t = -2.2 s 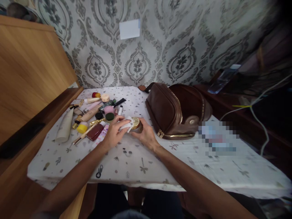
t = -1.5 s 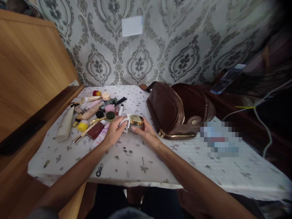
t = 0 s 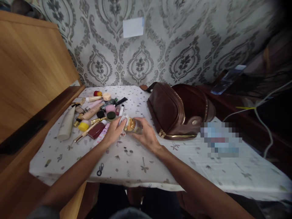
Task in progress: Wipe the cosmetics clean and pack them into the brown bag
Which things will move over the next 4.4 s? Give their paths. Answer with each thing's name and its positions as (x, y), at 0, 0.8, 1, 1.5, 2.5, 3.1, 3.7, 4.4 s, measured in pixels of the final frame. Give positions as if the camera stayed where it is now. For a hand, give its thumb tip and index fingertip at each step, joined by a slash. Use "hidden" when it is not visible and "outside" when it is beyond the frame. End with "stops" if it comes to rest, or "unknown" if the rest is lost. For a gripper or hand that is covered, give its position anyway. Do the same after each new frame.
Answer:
frosted jar with gold lid: (133, 125) (136, 124) (134, 123) (137, 124) (130, 122) (132, 120) (137, 120) (128, 124)
white wipe: (124, 123) (127, 120) (124, 120) (131, 123) (123, 128) (124, 128) (127, 127) (120, 121)
left hand: (127, 118)/(128, 123) (128, 120)/(131, 116) (125, 118)/(129, 116) (131, 126)/(135, 118) (124, 118)/(125, 117) (127, 123)/(125, 120) (132, 127)/(127, 123) (122, 120)/(126, 116)
right hand: (130, 133)/(131, 118) (133, 128)/(133, 120) (135, 127)/(133, 119) (134, 127)/(134, 117) (135, 125)/(135, 118) (132, 128)/(139, 118) (136, 126)/(140, 118) (131, 130)/(135, 120)

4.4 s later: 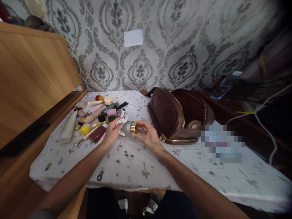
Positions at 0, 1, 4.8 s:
frosted jar with gold lid: (130, 128) (137, 122) hidden
white wipe: (121, 125) (128, 129) (128, 132)
left hand: (124, 124)/(127, 120) (131, 127)/(126, 122) (132, 128)/(127, 123)
right hand: (132, 134)/(136, 124) (136, 128)/(141, 120) (180, 95)/(180, 91)

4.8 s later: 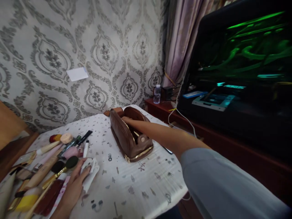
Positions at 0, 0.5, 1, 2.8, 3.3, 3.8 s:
white wipe: (90, 172) (91, 171) (90, 171) (92, 169) (90, 171) (82, 169)
left hand: (92, 165)/(88, 159) (92, 164)/(90, 159) (93, 164)/(89, 158) (92, 166)/(92, 159) (90, 168)/(91, 162) (83, 165)/(87, 159)

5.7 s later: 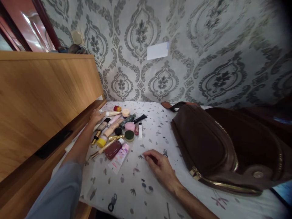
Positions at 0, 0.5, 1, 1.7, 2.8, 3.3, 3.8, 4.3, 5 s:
white wipe: (102, 114) (103, 110) (112, 107) (148, 144) (111, 104) (116, 105) (120, 119) (114, 128) (147, 141)
round pink jar: hidden hidden hidden (155, 158) (155, 155) (156, 156) (156, 157) (155, 151) (150, 158)
left hand: (106, 114)/(100, 111) (106, 104)/(104, 107) (115, 110)/(114, 106) (141, 142)/(144, 129) (112, 105)/(113, 104) (117, 106)/(114, 106) (123, 118)/(118, 119) (114, 129)/(111, 130) (142, 142)/(143, 140)
right hand: (146, 156)/(142, 158) (146, 155)/(142, 158) (147, 155)/(143, 158) (156, 146)/(149, 141) (151, 148)/(150, 146) (151, 150)/(150, 147) (151, 150)/(150, 147) (152, 160)/(154, 141) (143, 169)/(152, 137)

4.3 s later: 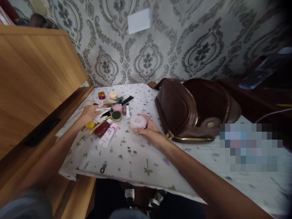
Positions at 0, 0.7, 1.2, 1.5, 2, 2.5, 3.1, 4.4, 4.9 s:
white wipe: (102, 111) (132, 116) (137, 120) (127, 118) (135, 124) (137, 130) (132, 124) (128, 123) (132, 123)
round pink jar: (138, 123) (134, 129) (140, 125) (143, 120) (141, 127) (141, 128) (138, 127) (136, 124) (140, 122)
left hand: (101, 112)/(99, 113) (127, 118)/(128, 116) (131, 120)/(136, 118) (129, 121)/(130, 114) (135, 127)/(139, 121) (137, 128)/(145, 122) (139, 127)/(141, 121) (130, 118)/(133, 115) (133, 123)/(139, 121)
right hand: (134, 129)/(137, 116) (128, 139)/(136, 113) (130, 129)/(138, 119) (134, 124)/(142, 115) (131, 132)/(134, 120) (132, 135)/(141, 110) (131, 135)/(137, 113) (132, 133)/(134, 115) (133, 128)/(139, 114)

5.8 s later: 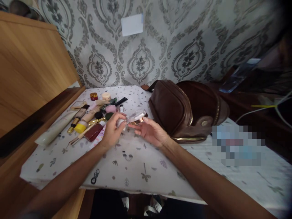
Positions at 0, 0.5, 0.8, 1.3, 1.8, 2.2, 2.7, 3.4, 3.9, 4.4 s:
round pink jar: (138, 118) (133, 128) (138, 119) (134, 125) (132, 121) (130, 129) (132, 125) (137, 116) (130, 127) (202, 68)
left hand: (126, 121)/(126, 120) (125, 119)/(126, 119) (128, 121)/(129, 120) (126, 120)/(130, 119) (123, 115)/(123, 114) (125, 118)/(123, 119) (129, 121)/(132, 121) (131, 125)/(136, 119) (124, 119)/(127, 112) (126, 119)/(125, 115)
right hand: (141, 117)/(136, 119) (128, 133)/(129, 127) (134, 121)/(136, 118) (131, 134)/(130, 117) (131, 129)/(134, 115) (128, 139)/(129, 121) (126, 135)/(130, 120) (137, 121)/(135, 117) (132, 131)/(128, 121) (210, 66)/(202, 76)

